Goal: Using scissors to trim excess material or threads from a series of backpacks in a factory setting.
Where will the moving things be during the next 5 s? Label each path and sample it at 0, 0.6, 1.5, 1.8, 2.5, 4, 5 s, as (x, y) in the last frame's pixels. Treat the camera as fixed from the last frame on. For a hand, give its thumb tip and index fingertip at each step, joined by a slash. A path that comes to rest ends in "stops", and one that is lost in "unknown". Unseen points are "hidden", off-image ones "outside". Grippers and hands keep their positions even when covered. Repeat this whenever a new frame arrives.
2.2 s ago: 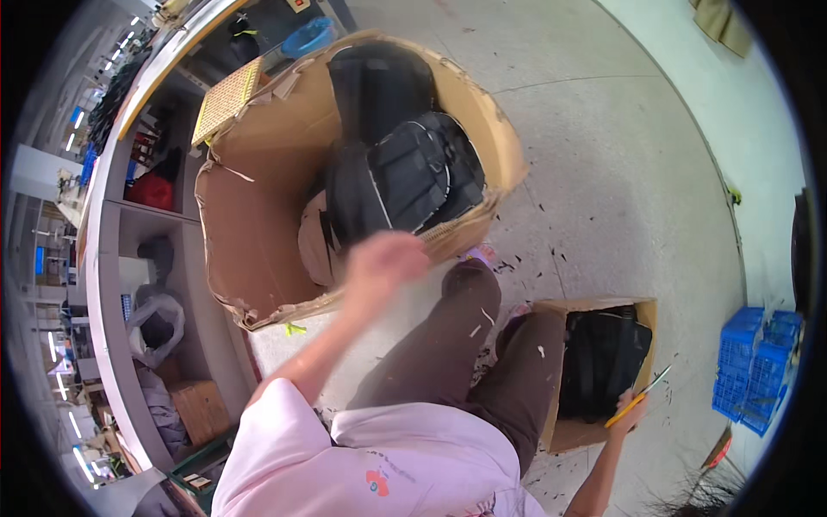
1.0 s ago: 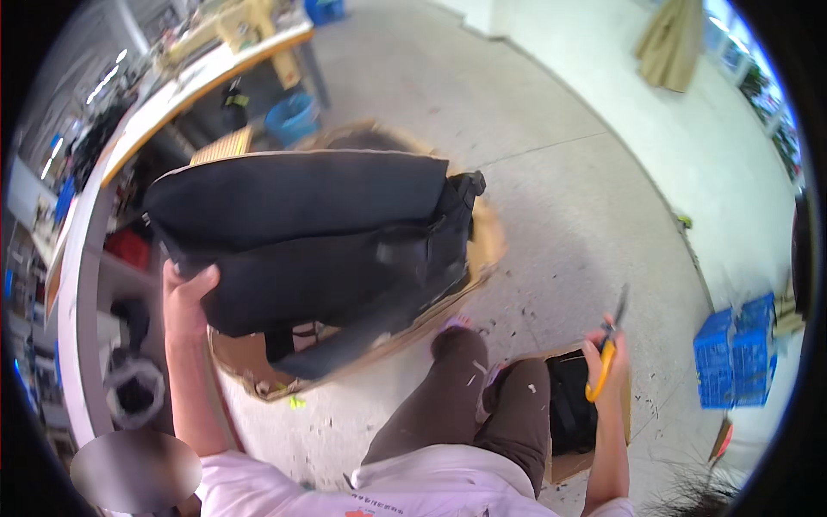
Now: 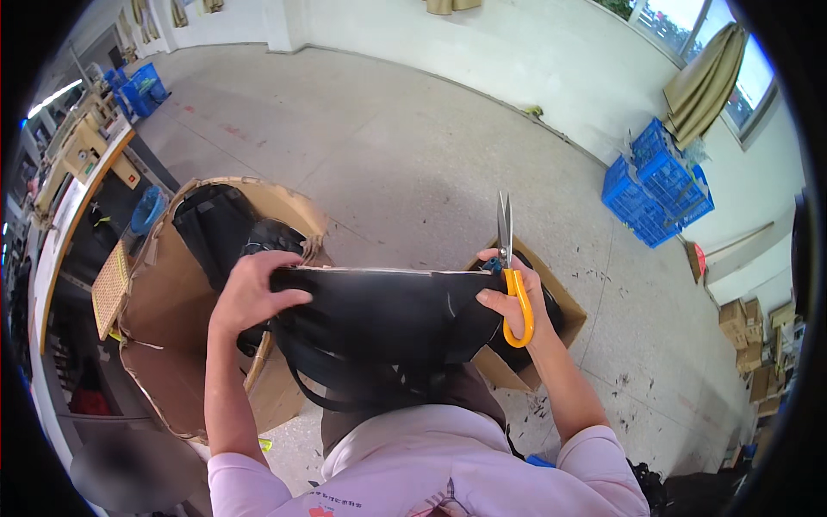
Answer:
orange-handled scissors: (509, 269) (545, 300) (551, 321) (564, 302) (493, 289) (478, 275) (477, 259)
black backpack panel with straps: (385, 330) (398, 334) (406, 328) (413, 325) (416, 319) (411, 317) (428, 322)
left hand: (303, 296)/(297, 261) (289, 271)/(286, 252) (295, 261)/(288, 248) (307, 261)/(299, 250) (347, 257)/(335, 245) (365, 254)/(352, 245) (404, 257)/(400, 242)
right hand: (478, 304)/(481, 264) (525, 342)/(534, 279) (543, 355)/(554, 326) (549, 345)/(553, 292) (487, 334)/(491, 272) (470, 316)/(481, 262) (470, 312)/(477, 244)

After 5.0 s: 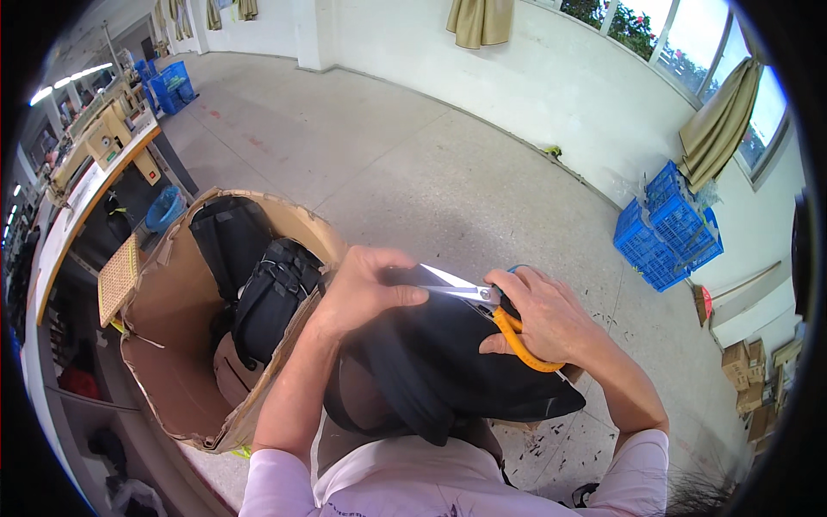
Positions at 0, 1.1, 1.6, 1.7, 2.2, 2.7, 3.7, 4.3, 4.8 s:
orange-handled scissors: (494, 302) (505, 308) (508, 306) (512, 309) (523, 312) (530, 309) (569, 350) (549, 343) (548, 341)
black backpack panel with straps: (446, 362) (455, 368) (457, 370) (457, 370) (466, 374) (468, 374) (449, 281) (444, 352) (441, 352)
left hand: (424, 295)/(421, 280) (457, 307)/(449, 260) (465, 310)/(459, 247) (467, 313)/(460, 245) (482, 324)/(471, 244) (486, 325)/(475, 241) (384, 240)/(393, 226) (437, 320)/(447, 305) (439, 324)/(450, 308)
right hand: (482, 352)/(495, 287) (492, 351)/(507, 295) (497, 346)/(515, 295) (501, 352)/(516, 300) (512, 350)/(528, 304) (517, 349)/(530, 302) (545, 357)/(557, 310) (529, 386)/(549, 325) (533, 368)/(555, 333)

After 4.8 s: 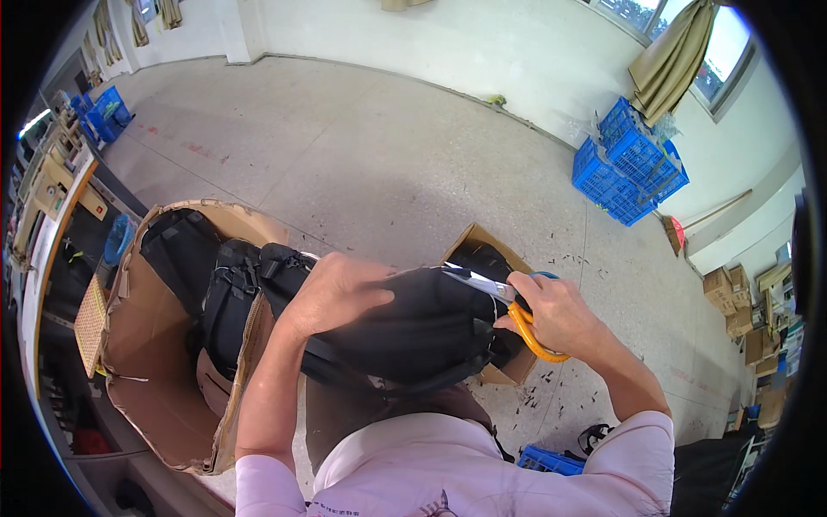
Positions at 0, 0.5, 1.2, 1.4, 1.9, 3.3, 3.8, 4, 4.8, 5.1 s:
orange-handled scissors: (509, 299) (506, 300) (506, 307) (507, 312) (511, 298) (489, 305) (463, 302) (450, 309) (416, 319) (410, 319)
black backpack panel with straps: (394, 330) (398, 336) (399, 343) (399, 347) (402, 350) (378, 344) (378, 349) (375, 354) (360, 365) (357, 367)
left hand: (387, 300)/(395, 281) (389, 312)/(399, 293) (385, 317)/(397, 296) (387, 325)/(400, 303) (403, 327)/(413, 304) (303, 301)/(299, 283) (297, 312)/(291, 292) (291, 322)/(283, 303) (287, 341)/(278, 324) (284, 344)/(277, 330)
right hand: (498, 330)/(516, 288) (498, 331)/(510, 291) (499, 337)/(511, 302) (499, 343)/(510, 307) (497, 340)/(498, 295) (489, 344)/(499, 298) (467, 352)/(466, 284) (451, 357)/(454, 295) (420, 360)/(423, 303) (412, 360)/(420, 309)

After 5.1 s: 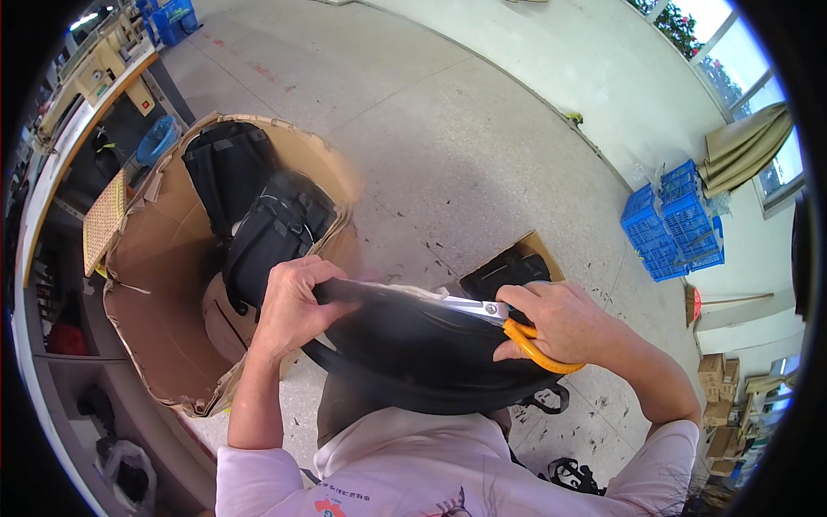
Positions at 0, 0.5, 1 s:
orange-handled scissors: (501, 315) (481, 313) (482, 303)
left hand: (350, 304)/(347, 287) (347, 313)/(347, 290) (329, 308)/(328, 279)
right hand: (494, 358)/(510, 308) (477, 358)/(489, 306) (476, 352)/(487, 286)

